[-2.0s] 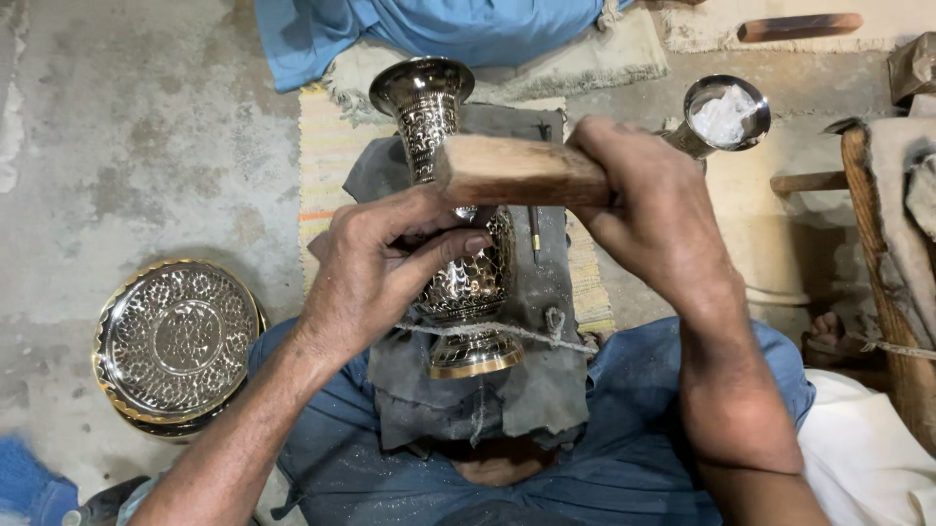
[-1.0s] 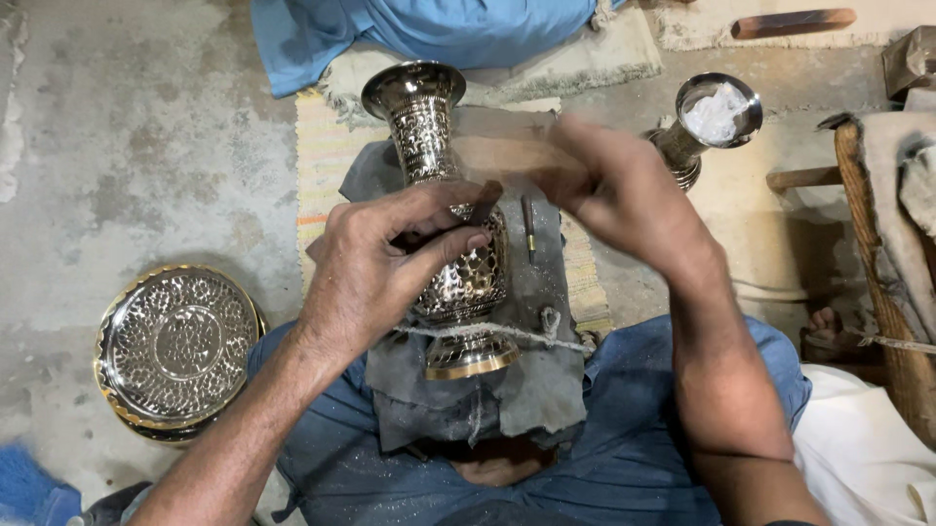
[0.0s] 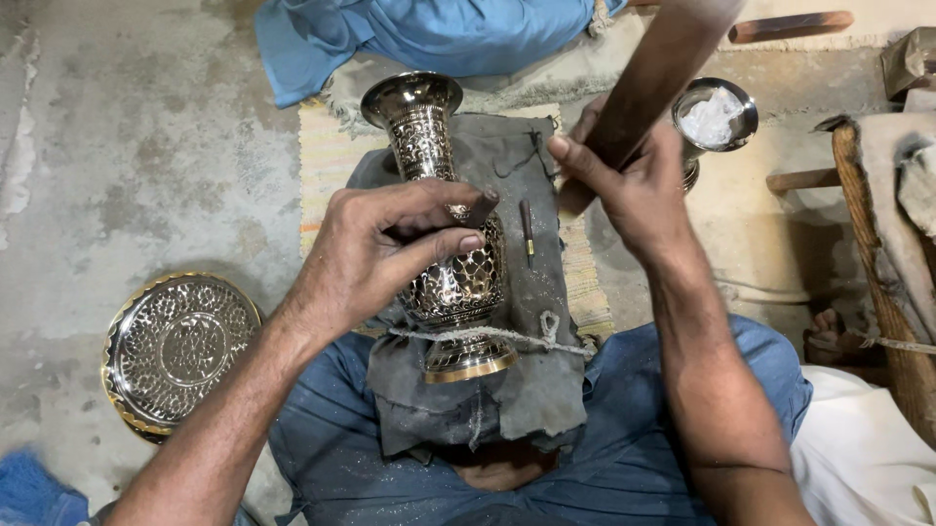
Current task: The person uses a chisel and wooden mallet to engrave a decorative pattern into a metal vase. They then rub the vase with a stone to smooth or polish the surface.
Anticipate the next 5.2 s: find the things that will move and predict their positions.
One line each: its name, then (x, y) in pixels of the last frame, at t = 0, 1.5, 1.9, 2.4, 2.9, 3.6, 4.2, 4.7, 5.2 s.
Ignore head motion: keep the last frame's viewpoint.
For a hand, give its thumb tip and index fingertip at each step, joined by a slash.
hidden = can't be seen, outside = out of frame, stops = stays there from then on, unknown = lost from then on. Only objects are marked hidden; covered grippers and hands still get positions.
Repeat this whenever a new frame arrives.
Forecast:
wooden mallet stick: (643, 96) (528, 187) (596, 117) (528, 182) (590, 126) (565, 158) (600, 138) (531, 145) (496, 172)
small engraving chisel: (481, 209) (464, 220) (485, 218) (478, 220) (472, 202) (495, 213) (494, 220) (420, 175) (323, 149)
left hand: (468, 250)/(473, 208) (472, 254)/(477, 216) (474, 251)/(482, 210) (471, 254)/(477, 217) (466, 239)/(470, 199) (479, 252)/(486, 208) (474, 254)/(484, 213) (417, 212)/(414, 184) (324, 157)/(316, 130)
right hand: (553, 155)/(571, 162) (542, 182)/(565, 163) (542, 185)/(568, 173) (532, 199)/(556, 186) (547, 165)/(571, 150) (538, 169)/(549, 164) (532, 168)/(552, 146) (512, 194)/(529, 151) (481, 241)/(469, 190)

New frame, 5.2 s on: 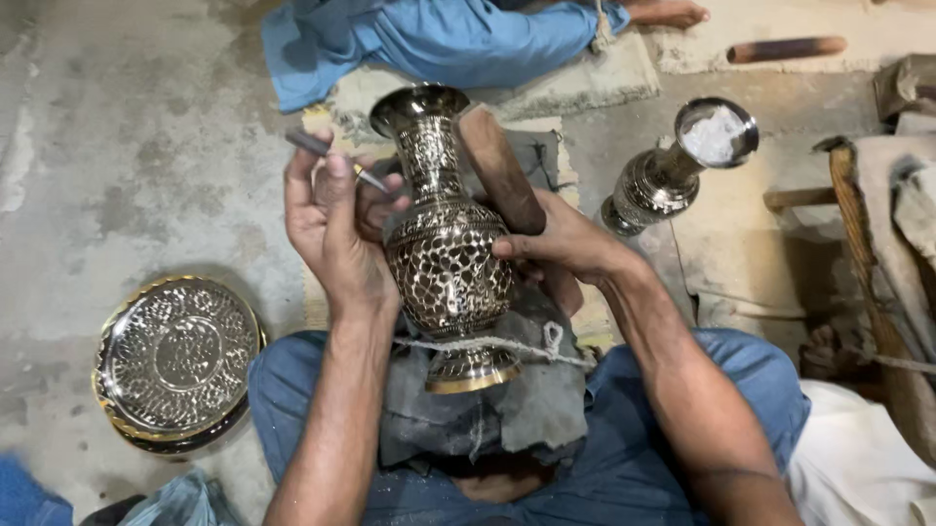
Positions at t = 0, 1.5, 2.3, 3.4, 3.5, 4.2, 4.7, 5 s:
engraved metal vase: (446, 245) (492, 257) (492, 257) (492, 257) (492, 257) (492, 257) (445, 245) (447, 250)
wooden mallet stick: (509, 187) (571, 93) (546, 107) (549, 108) (537, 172) (520, 189) (496, 192) (504, 194)
small engraving chisel: (339, 161) (502, 220) (502, 215) (507, 216) (502, 218) (497, 236) (265, 264) (282, 257)
rectangular sharpening stone: hidden hidden hidden hidden hidden hidden (329, 273) (306, 268)
left hand: (341, 169)/(333, 141) (513, 249)/(490, 214) (513, 244)/(492, 213) (514, 244)/(492, 209) (511, 246)/(488, 211) (506, 261)/(487, 234) (281, 242)/(264, 242) (279, 238)/(267, 240)
right hand: (494, 255)/(480, 203) (582, 151)/(599, 115) (583, 182)/(595, 150) (588, 184)/(590, 140) (593, 183)/(594, 141) (575, 199)/(579, 166) (482, 216)/(470, 188) (500, 232)/(491, 212)

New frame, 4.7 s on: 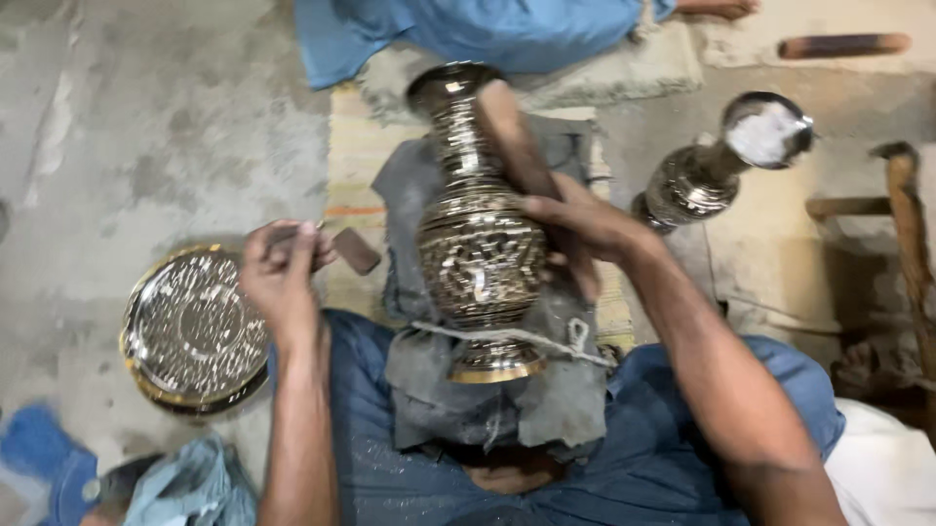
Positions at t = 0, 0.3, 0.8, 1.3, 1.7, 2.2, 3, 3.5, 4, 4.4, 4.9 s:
engraved metal vase: (477, 231) (476, 236) (507, 254) (496, 250) (574, 291) (578, 290) stops
wooden mallet stick: (532, 178) (540, 181) (569, 212) (552, 156) (698, 219) (689, 229) (679, 226) stops
small engraving chisel: (292, 238) (308, 232) (327, 224) (336, 275) (436, 266) (453, 268) (444, 265) (421, 249) (424, 249) (426, 252) hidden
rectangular sharpening stone: (355, 251) (331, 246) (349, 219) (382, 248) (475, 244) (477, 237) (485, 238) stops
left hand: (309, 217)/(292, 216) (305, 213)/(293, 214) (363, 213)/(340, 215) (398, 264)/(353, 235) (481, 266)/(439, 234) (486, 259)/(444, 237) (481, 267)/(451, 227) (426, 257)/(435, 239) (432, 254)/(437, 239) (435, 258)/(439, 245) (459, 262)/(463, 248)
right hand: (517, 203)/(504, 173) (534, 220)/(523, 199) (568, 253)/(554, 218) (538, 183)/(547, 152) (639, 263)/(637, 228) (637, 261)/(639, 233) (631, 260)/(637, 223) (633, 257)/(640, 215) (636, 259)/(648, 209) (636, 259)/(657, 207) (633, 255)/(641, 208)

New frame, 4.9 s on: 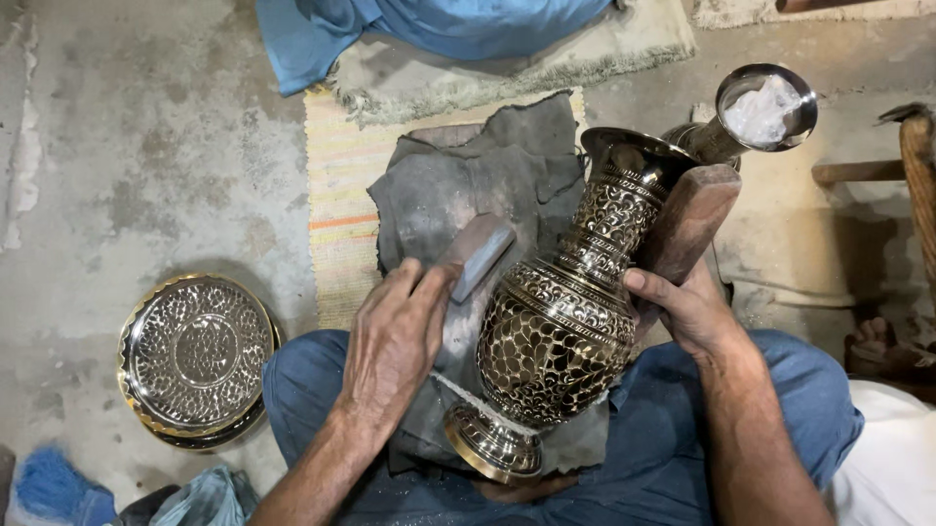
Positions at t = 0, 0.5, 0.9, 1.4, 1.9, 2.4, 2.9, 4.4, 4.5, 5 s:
engraved metal vase: (569, 307) (569, 303) (595, 316) (586, 318) (578, 319) (572, 327) (584, 318) (582, 326) (576, 330) (570, 331)
wooden mallet stick: (680, 234) (689, 225) (717, 268) (715, 262) (713, 268) (705, 273) (780, 278) (728, 275) (700, 284) (680, 309)
left hand: (439, 296)/(442, 280) (439, 283)/(446, 267) (435, 291)/(443, 267) (432, 282)/(441, 261) (396, 298)/(420, 266) (421, 287)/(432, 263) (431, 281)/(432, 276) (442, 276)/(446, 268) (442, 269)/(447, 258) (428, 282)/(428, 266)
right hand: (630, 275)/(637, 213) (649, 298)/(649, 236) (657, 317)/(658, 269) (663, 302)/(671, 260) (686, 297)/(684, 271) (657, 297)/(673, 264) (701, 288)/(707, 262) (680, 279)/(672, 285) (665, 278)/(658, 284) (661, 290)/(658, 289)

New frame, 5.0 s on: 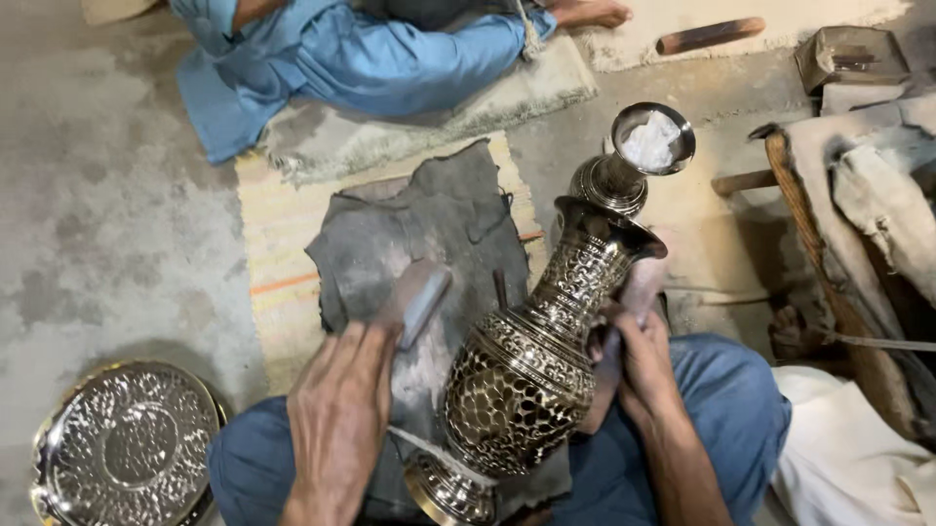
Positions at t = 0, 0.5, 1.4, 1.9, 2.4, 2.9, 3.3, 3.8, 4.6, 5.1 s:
wooden mallet stick: (626, 324) (617, 310) (630, 398) (579, 515) stops
left hand: (391, 331)/(390, 316) (389, 339)/(389, 316) (404, 333)/(402, 315) (407, 342)/(405, 324) (414, 326)/(413, 303) (410, 330)/(409, 310) (404, 342)/(404, 308) (402, 338)/(401, 312) stops
right hand: (609, 309)/(606, 308) (604, 316)/(602, 302) (614, 357)/(631, 317) (670, 467)/(642, 442) (582, 251)/(576, 229) (579, 275)/(577, 268) (564, 222)/(541, 230) (571, 201)/(549, 202) (558, 213)/(532, 218) (523, 253)/(519, 247)

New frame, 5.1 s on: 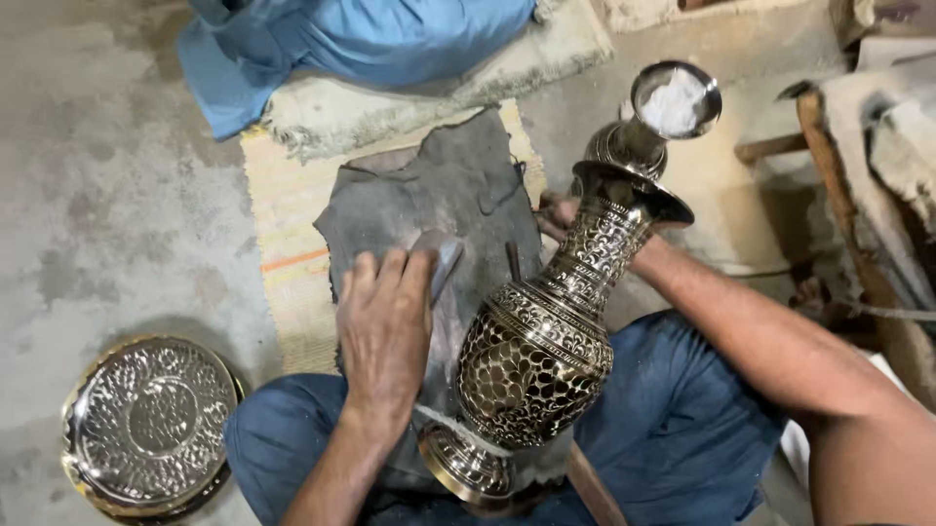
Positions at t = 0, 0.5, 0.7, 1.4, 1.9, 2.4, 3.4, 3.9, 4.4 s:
left hand: (410, 301)/(412, 276) (410, 306)/(412, 274) (403, 314)/(403, 285) (415, 310)/(416, 280) (421, 301)/(420, 273) (420, 314)/(421, 282) (420, 300)/(425, 269) (419, 297)/(428, 263) (412, 316)/(419, 279)
right hand: (534, 218)/(530, 212) (504, 167)/(500, 139) (458, 259)/(445, 199) (454, 282)/(430, 232) (466, 279)/(441, 233) (468, 282)/(439, 230) (463, 280)/(437, 231) stops

